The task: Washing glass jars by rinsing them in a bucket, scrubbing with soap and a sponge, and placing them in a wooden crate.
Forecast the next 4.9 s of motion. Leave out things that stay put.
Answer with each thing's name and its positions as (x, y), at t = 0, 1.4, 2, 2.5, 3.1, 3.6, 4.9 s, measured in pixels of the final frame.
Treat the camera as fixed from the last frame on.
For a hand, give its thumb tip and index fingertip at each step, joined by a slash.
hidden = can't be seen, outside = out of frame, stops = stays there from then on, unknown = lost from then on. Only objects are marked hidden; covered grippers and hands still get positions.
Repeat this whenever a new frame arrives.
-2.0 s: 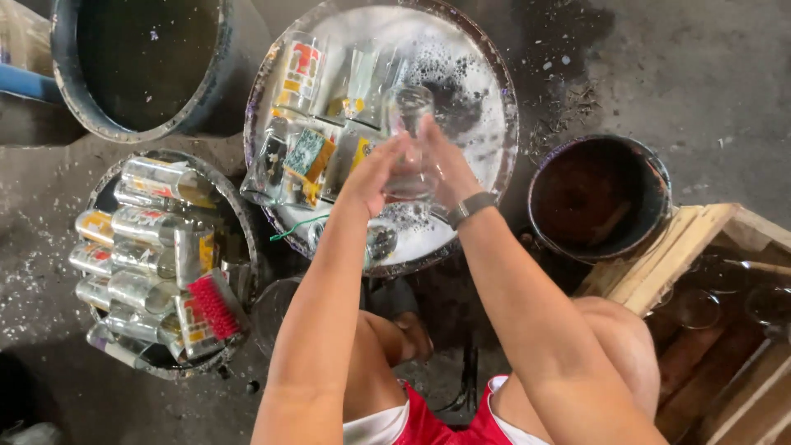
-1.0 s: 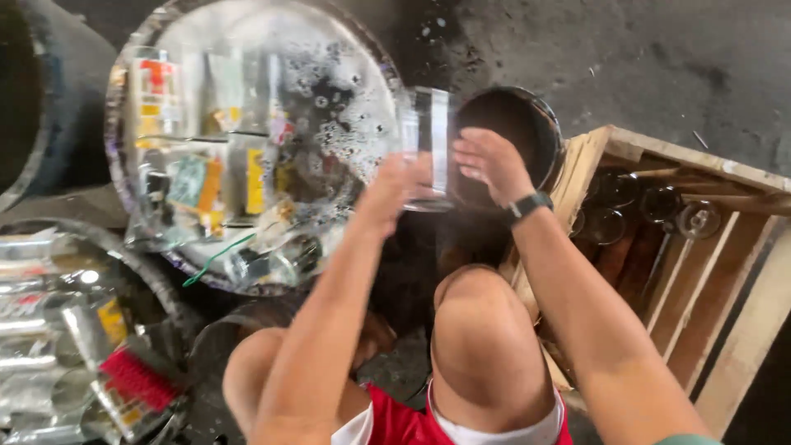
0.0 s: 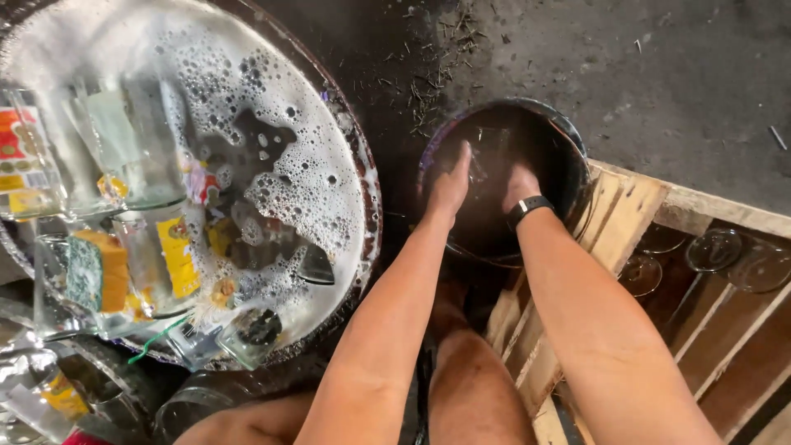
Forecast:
clear glass jar: (489, 167) (491, 157) (507, 200) (599, 295) outside (724, 353) hidden
left hand: (471, 143)/(453, 173) (510, 158)/(462, 151) (496, 171)/(494, 177) (567, 307)/(545, 232) outside/(386, 362) (282, 413)/(278, 347) (127, 339)/(130, 338)
right hand: (519, 198)/(520, 182) (492, 160)/(512, 145) (545, 206)/(542, 179) (632, 334)/(596, 278) outside (681, 346)/(728, 312) outside/(539, 432)

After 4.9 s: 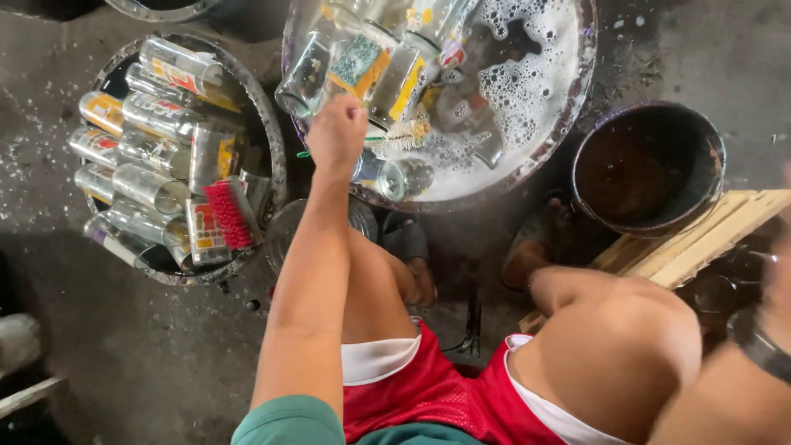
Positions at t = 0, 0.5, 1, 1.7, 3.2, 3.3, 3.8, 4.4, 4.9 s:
clear glass jar with pale label residue: (441, 17) (441, 17) (441, 17) outside (549, 68) (544, 62) (535, 76) (504, 30) (567, 55)
left hand: (358, 110)/(358, 111) (411, 100)/(404, 89) (451, 40)/(421, 1) (471, 44)/outside (519, 65)/(529, 73) (508, 48)/(520, 50) (493, 80)/(501, 90) (430, 150)/(435, 142) (435, 130)/(440, 113)
right hand: (740, 170)/(761, 147) (574, 62)/(595, 36) (623, 24)/(638, 9) (613, 13)/outside (562, 56)/(548, 72) (560, 63)/(546, 71) (545, 68)/(530, 70) (481, 85)/(545, 10) (550, 62)/(578, 38)

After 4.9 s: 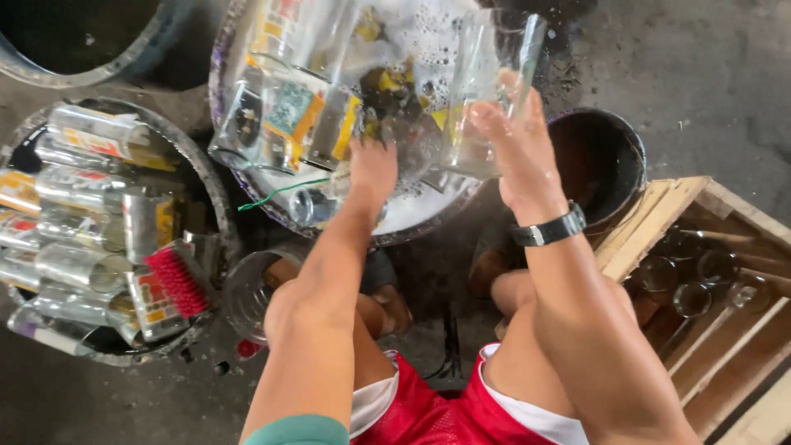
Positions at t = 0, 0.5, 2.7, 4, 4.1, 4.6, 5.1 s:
clear glass jar with pale label residue: (491, 94) (503, 72) (439, 125) (424, 129) (426, 129) (428, 119) (418, 132)
dark steel wool scrubber: (371, 127) (396, 120) (389, 154) (385, 128) (392, 142) (382, 131) (367, 130)
left hand: (383, 162)/(386, 144) (382, 139)/(396, 102) (398, 167)/(418, 157) (398, 142)/(386, 112) (401, 149)/(391, 118) (407, 164)/(409, 142) (386, 136)/(369, 115)
right hand: (475, 107)/(498, 75) (527, 79)/(485, 74) (458, 126)/(456, 90) (449, 100)/(412, 100) (455, 102)/(413, 100) (462, 97)/(412, 99) (451, 119)/(421, 124)

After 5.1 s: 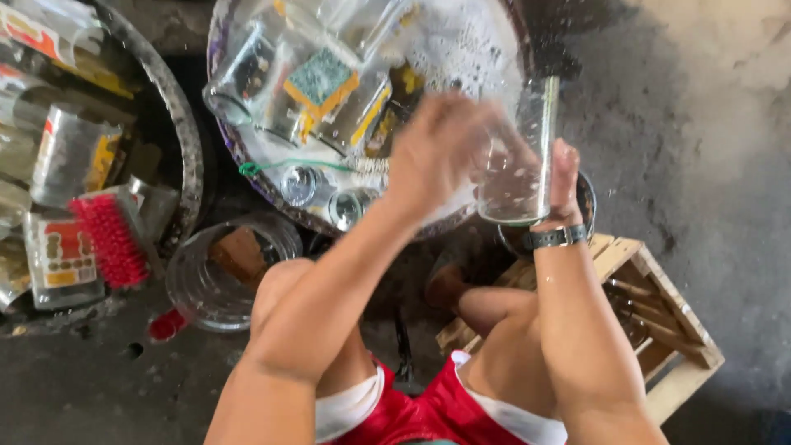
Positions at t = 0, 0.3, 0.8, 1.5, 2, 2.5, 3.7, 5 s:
clear glass jar with pale label residue: (518, 148) (522, 128) (528, 119) (555, 118) (551, 125) (556, 137) (534, 124) (541, 124)
dark steel wool scrubber: (484, 133) (504, 149) (498, 140) hidden hidden (416, 85) hidden hidden
green and yellow sponge: (321, 83) (321, 83) (321, 83) (338, 75) (399, 92) (443, 123) (543, 175) (558, 189)
left hand: (499, 145)/(508, 122) (487, 156)/(518, 141) (489, 157)/(524, 149) (337, 95)/(331, 84) (377, 119)/(374, 98) (441, 129)/(432, 132) (512, 177)/(544, 155) (520, 184)/(541, 178)
right hand: (558, 148)/(516, 141) (571, 135)/(497, 112) (565, 111)/(503, 91) (571, 122)/(547, 115) (570, 125)/(549, 120) (573, 132)/(550, 131) (572, 140)/(518, 106) (567, 128)/(521, 111)

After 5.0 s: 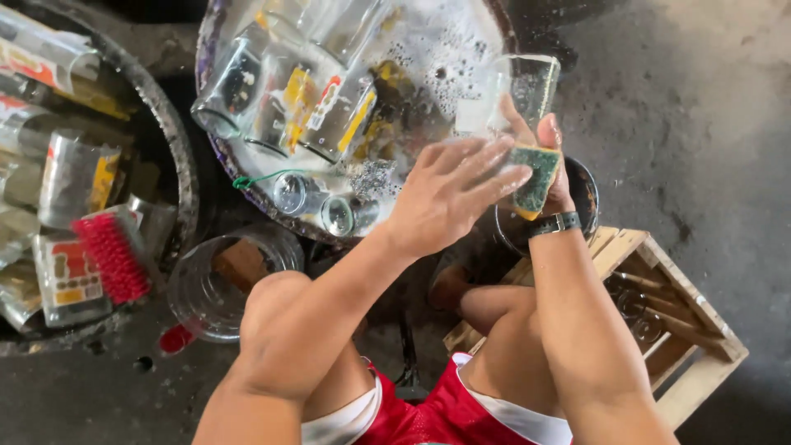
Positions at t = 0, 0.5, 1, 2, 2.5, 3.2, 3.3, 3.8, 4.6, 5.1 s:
clear glass jar with pale label residue: (519, 114) (513, 108) (505, 122) (512, 116) (519, 116) (494, 111) (472, 103) (511, 146) (560, 127) (540, 127)
green and yellow sponge: (531, 179) (521, 169) (506, 98) (508, 122) (495, 146) (311, 105) stops
bottle brush with green handle: (307, 172) (307, 172) (307, 172) (307, 172) (307, 172) (307, 172) (307, 172) (307, 172) (302, 166) (358, 154)
left hand: (494, 177)/(517, 169) (478, 168)/(511, 151) (466, 135)/(494, 114) (478, 141)/(482, 120) (476, 167)/(489, 160) (431, 105)/(400, 78) (473, 109)/(436, 85) (484, 160)/(506, 112) (270, 171)/(265, 166) (316, 192)/(301, 212)
right hand: (544, 116)/(499, 102) (547, 114)/(501, 100) (542, 105)/(491, 100) (555, 104)/(483, 89) (555, 102)/(497, 94) (523, 119)/(474, 100) (504, 124)/(472, 101) (550, 106)/(499, 97) (621, 107)/(554, 92) (615, 118)/(540, 101)

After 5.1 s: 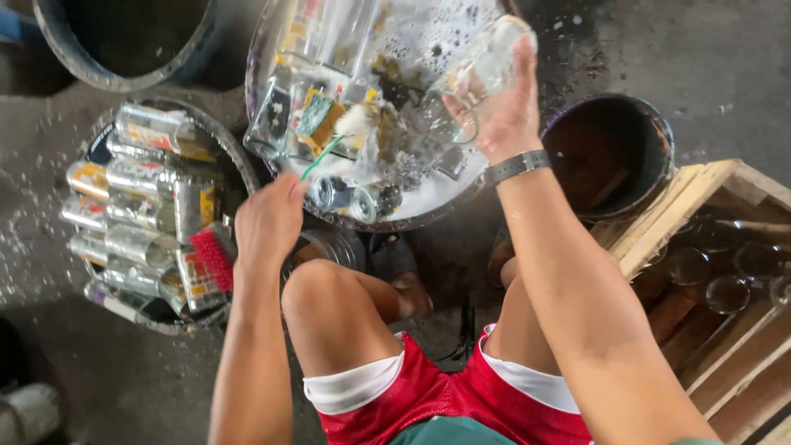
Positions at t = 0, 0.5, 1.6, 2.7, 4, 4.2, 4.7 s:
clear glass jar with pale label residue: (480, 77) (472, 78) (458, 76) (473, 66) (485, 61) (480, 64) (482, 51)
bottle brush with green handle: (329, 148) (362, 177) (419, 111) (434, 105) (456, 97) (455, 102) (455, 89)
left hand: (300, 186)/(292, 204) (322, 256)/(327, 251) (389, 168)/(391, 170) (395, 173)/(406, 177) (415, 166)/(420, 176) (412, 171)/(408, 177) (417, 166)/(415, 165)
right hand: (525, 44)/(492, 50) (525, 47)/(506, 61) (528, 38)/(494, 30) (521, 29)/(477, 12) (542, 23)/(491, 10) (537, 16)/(538, 10) (536, 7)/(527, 2)

